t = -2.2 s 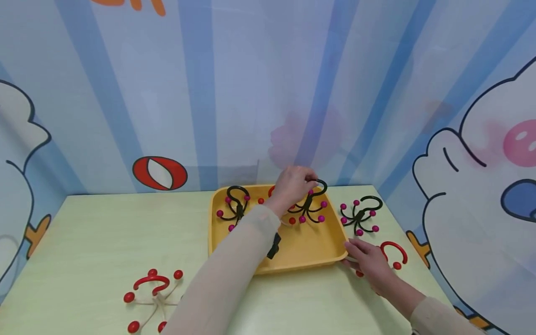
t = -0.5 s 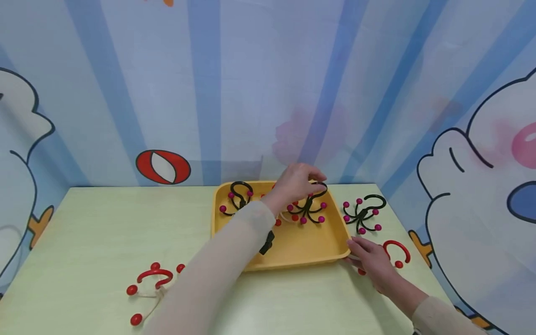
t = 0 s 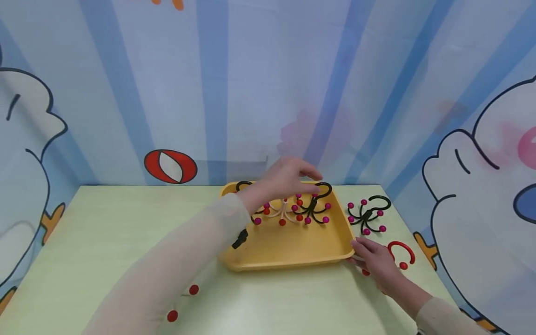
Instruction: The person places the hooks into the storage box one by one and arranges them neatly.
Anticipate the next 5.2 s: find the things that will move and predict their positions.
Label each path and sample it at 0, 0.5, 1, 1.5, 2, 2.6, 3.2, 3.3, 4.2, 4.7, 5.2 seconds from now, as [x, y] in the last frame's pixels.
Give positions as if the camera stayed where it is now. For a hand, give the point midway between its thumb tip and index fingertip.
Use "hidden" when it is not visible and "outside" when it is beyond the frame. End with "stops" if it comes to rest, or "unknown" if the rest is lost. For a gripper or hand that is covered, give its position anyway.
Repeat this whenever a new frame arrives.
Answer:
white hook with red balls: [178, 300] [178, 300] [178, 300] [178, 300] [178, 300] [178, 300] [166, 290] [166, 290] [171, 260] [194, 245] [227, 233]
left hand: [317, 185] [283, 193] [243, 209] [206, 225] [187, 245] [176, 257] [172, 262] [172, 261] [174, 232] [196, 215] [229, 203]

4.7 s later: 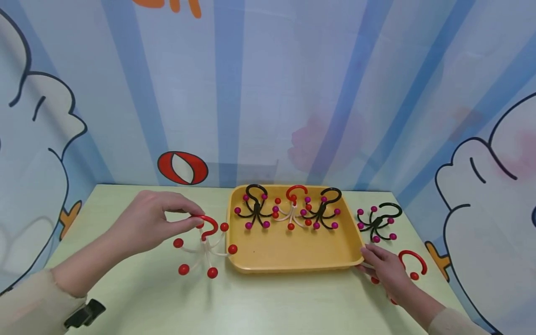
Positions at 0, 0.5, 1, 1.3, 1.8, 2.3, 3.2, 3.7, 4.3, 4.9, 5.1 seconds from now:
white hook with red balls: [206, 246] [238, 235] [258, 229] [262, 230] [264, 232] [263, 238] stops
left hand: [207, 216] [239, 205] [261, 202] [266, 204] [266, 207] [264, 214] [264, 216] [243, 219] [231, 226] [230, 237] [230, 239]
right hand: [353, 240] [353, 240] [352, 240] [353, 240] [353, 240] [353, 241] [353, 240] [355, 237] [360, 226] [361, 208] [364, 204]

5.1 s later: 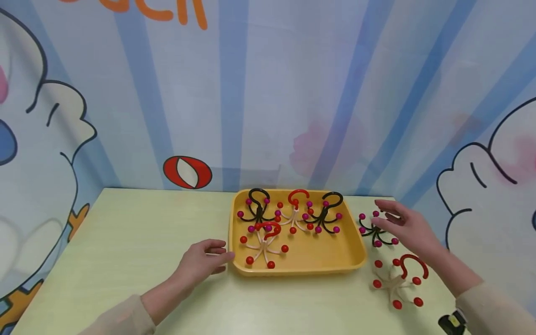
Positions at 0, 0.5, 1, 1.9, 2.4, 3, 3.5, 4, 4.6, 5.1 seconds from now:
black hook with pink balls: [377, 228] [377, 228] [377, 228] [377, 228] [379, 226] [388, 220] [393, 209] [363, 212] [327, 222] [312, 233]
right hand: [365, 208] [374, 202] [379, 200] [381, 204] [381, 207] [392, 200] [399, 187] [370, 186] [333, 198] [316, 208]

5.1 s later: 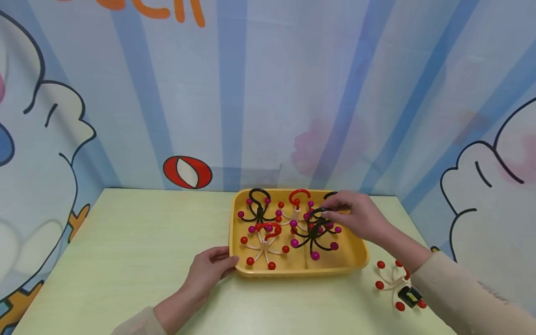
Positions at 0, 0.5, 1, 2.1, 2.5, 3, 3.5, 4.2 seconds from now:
black hook with pink balls: [313, 234] [306, 242] [302, 245] stops
right hand: [317, 208] [308, 220] [302, 224] [301, 227] [316, 226] [341, 226] [363, 229] [384, 239]

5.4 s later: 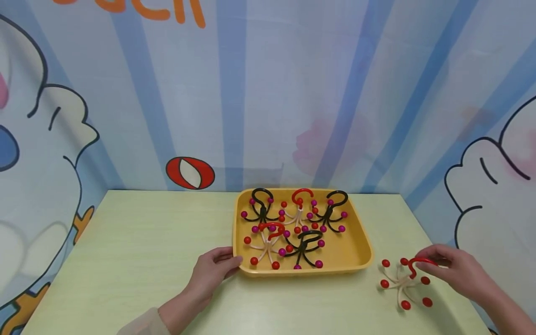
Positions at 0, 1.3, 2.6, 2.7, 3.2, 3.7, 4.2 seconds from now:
white hook with red balls: [405, 281] [384, 247] [343, 242] [344, 243] [341, 240] [338, 245] [337, 246]
right hand: [403, 254] [389, 222] [341, 220] [341, 219] [339, 219] [336, 225] [336, 226]

